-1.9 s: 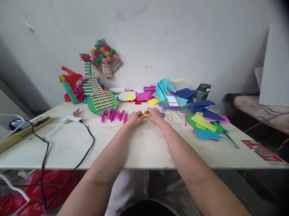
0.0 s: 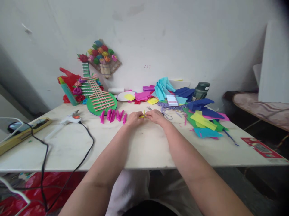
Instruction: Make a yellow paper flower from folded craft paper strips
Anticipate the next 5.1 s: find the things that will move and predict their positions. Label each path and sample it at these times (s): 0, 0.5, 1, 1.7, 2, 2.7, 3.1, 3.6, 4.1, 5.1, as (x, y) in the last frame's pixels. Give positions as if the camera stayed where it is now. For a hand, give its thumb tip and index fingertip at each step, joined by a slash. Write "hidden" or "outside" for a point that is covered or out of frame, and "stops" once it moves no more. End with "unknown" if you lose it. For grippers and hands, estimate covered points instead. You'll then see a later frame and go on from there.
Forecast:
yellow paper flower: (144, 116) (145, 116) (145, 118) (145, 119) (145, 117) (145, 113) (145, 113) (147, 110) (145, 113) (142, 114)
left hand: (143, 118)/(143, 117) (143, 117)/(143, 115) (143, 117)/(143, 115) (143, 117)/(144, 117) (142, 116)/(143, 116) (142, 114)/(143, 115) (143, 115)/(144, 116) (136, 106)/(136, 107) (144, 113)/(146, 113) (144, 114)/(143, 115)
right hand: (146, 116)/(145, 116) (149, 111)/(146, 108) (147, 115)/(144, 115) (146, 115)/(145, 115) (148, 112)/(145, 110) (146, 115)/(147, 115) (148, 114)/(147, 115) (148, 112)/(147, 114) (146, 113)/(146, 116) (151, 108)/(150, 106)

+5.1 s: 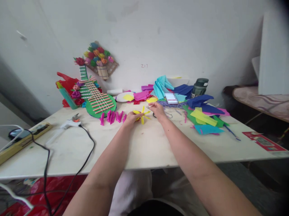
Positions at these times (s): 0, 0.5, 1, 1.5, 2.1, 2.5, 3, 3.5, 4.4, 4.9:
left hand: (144, 114)/(143, 115) (144, 115)/(143, 116) (145, 115)/(144, 114) (143, 113)/(144, 115) (144, 114)/(144, 114) (143, 114)/(141, 108) (142, 115)/(141, 111) (143, 117)/(143, 118) (141, 116)/(141, 117) (141, 115)/(141, 115)
right hand: (150, 107)/(149, 106) (147, 110)/(147, 110) (147, 111)/(147, 113) (147, 111)/(147, 113) (147, 111)/(147, 113) (147, 111)/(147, 114) (146, 112)/(146, 114) (145, 112)/(145, 114) (144, 112)/(145, 112) (145, 113)/(146, 115)

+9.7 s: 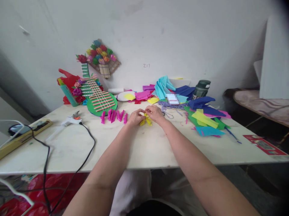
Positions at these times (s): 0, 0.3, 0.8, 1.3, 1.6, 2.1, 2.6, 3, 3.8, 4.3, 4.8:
right hand: (148, 112)/(145, 111) (147, 112)/(145, 111) (148, 110)/(146, 107) (149, 114)/(148, 115) (149, 114)/(149, 115) (149, 114)/(148, 115) (149, 114)/(149, 115) (150, 114)/(150, 116) (149, 115)/(151, 116) (148, 116)/(150, 117) (148, 115)/(148, 116)

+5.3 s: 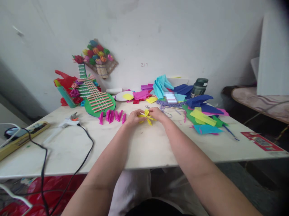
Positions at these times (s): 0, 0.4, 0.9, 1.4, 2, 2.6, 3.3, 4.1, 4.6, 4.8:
yellow paper flower: (147, 116) (145, 114) (144, 115) (143, 117) (143, 116) (142, 115) stops
left hand: (147, 118)/(145, 114) (144, 117)/(143, 113) (143, 117)/(143, 113) (140, 114)/(139, 111) (139, 113)/(139, 114) (138, 113)/(138, 114) (139, 114)/(139, 115) (138, 112)/(138, 114) stops
right hand: (147, 113)/(146, 115) (151, 109)/(147, 107) (146, 113)/(144, 113) (145, 113)/(144, 114) (144, 113)/(142, 114) (143, 113)/(142, 113) (142, 114)/(141, 114) (140, 115)/(138, 114) (142, 114)/(141, 115) (143, 114)/(140, 116)

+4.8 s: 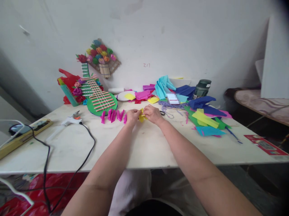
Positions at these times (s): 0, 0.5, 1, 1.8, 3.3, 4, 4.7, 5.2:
left hand: (141, 111)/(141, 113) (143, 110)/(140, 113) (144, 112)/(141, 114) (141, 111)/(140, 111) (137, 105)/(139, 106) (143, 113)/(142, 114) stops
right hand: (145, 114)/(142, 116) (143, 113)/(143, 114) (143, 115)/(143, 115) (146, 109)/(147, 107) (146, 111)/(146, 109) stops

